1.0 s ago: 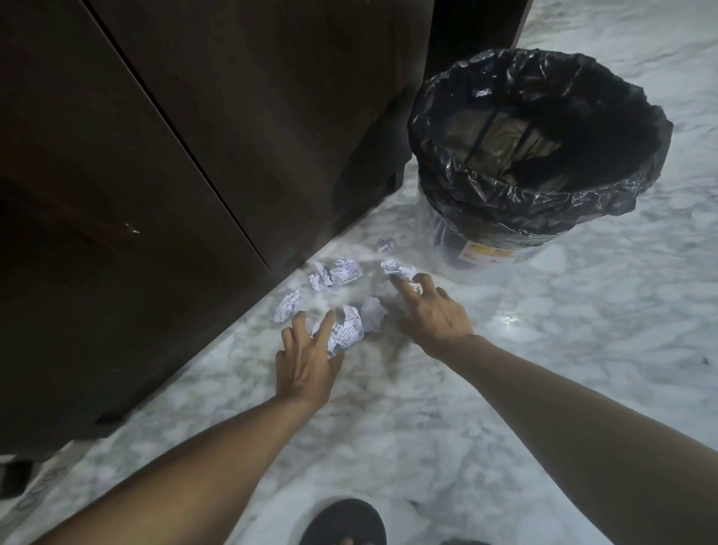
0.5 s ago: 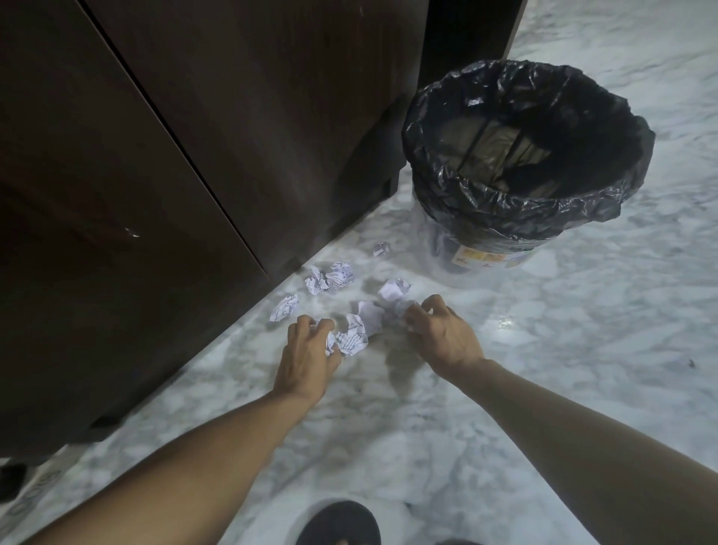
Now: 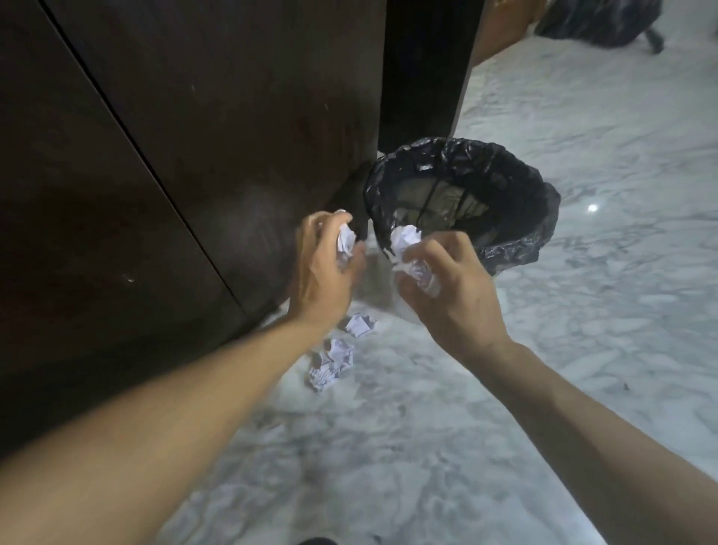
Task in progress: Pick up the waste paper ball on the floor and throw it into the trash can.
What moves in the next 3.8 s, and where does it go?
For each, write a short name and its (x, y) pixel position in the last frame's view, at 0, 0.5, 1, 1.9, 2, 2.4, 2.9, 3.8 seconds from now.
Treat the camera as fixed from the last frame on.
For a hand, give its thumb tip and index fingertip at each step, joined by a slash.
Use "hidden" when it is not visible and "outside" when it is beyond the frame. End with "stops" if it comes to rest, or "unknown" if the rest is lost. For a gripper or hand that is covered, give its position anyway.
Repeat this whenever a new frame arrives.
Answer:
crumpled white paper ball: (344, 238) (428, 190) hidden hidden hidden hidden hidden hidden
crumpled white paper wad: (411, 254) (484, 189) (453, 239) hidden hidden hidden hidden hidden
bunch of crumpled printed paper: (309, 317) (309, 317) (309, 317) (309, 317) (309, 317) (323, 315) (311, 339) (333, 295)
bunch of crumpled paper scraps: (333, 363) (333, 363) (333, 363) (333, 363) (333, 363) (346, 319) (359, 320) (393, 323)
left hand: (359, 244)/(348, 223) (467, 189)/(433, 152) (402, 194)/(389, 186) (296, 377)/(276, 321) (299, 370)/(286, 313) (309, 345)/(327, 291) (320, 352)/(316, 331) (344, 293)/(337, 281)
right hand: (399, 275)/(405, 256) (489, 172)/(488, 167) (482, 192)/(482, 185) (318, 385)/(346, 311) (322, 372)/(345, 309) (339, 337)/(343, 274) (333, 362)/(340, 329) (371, 292)/(388, 303)

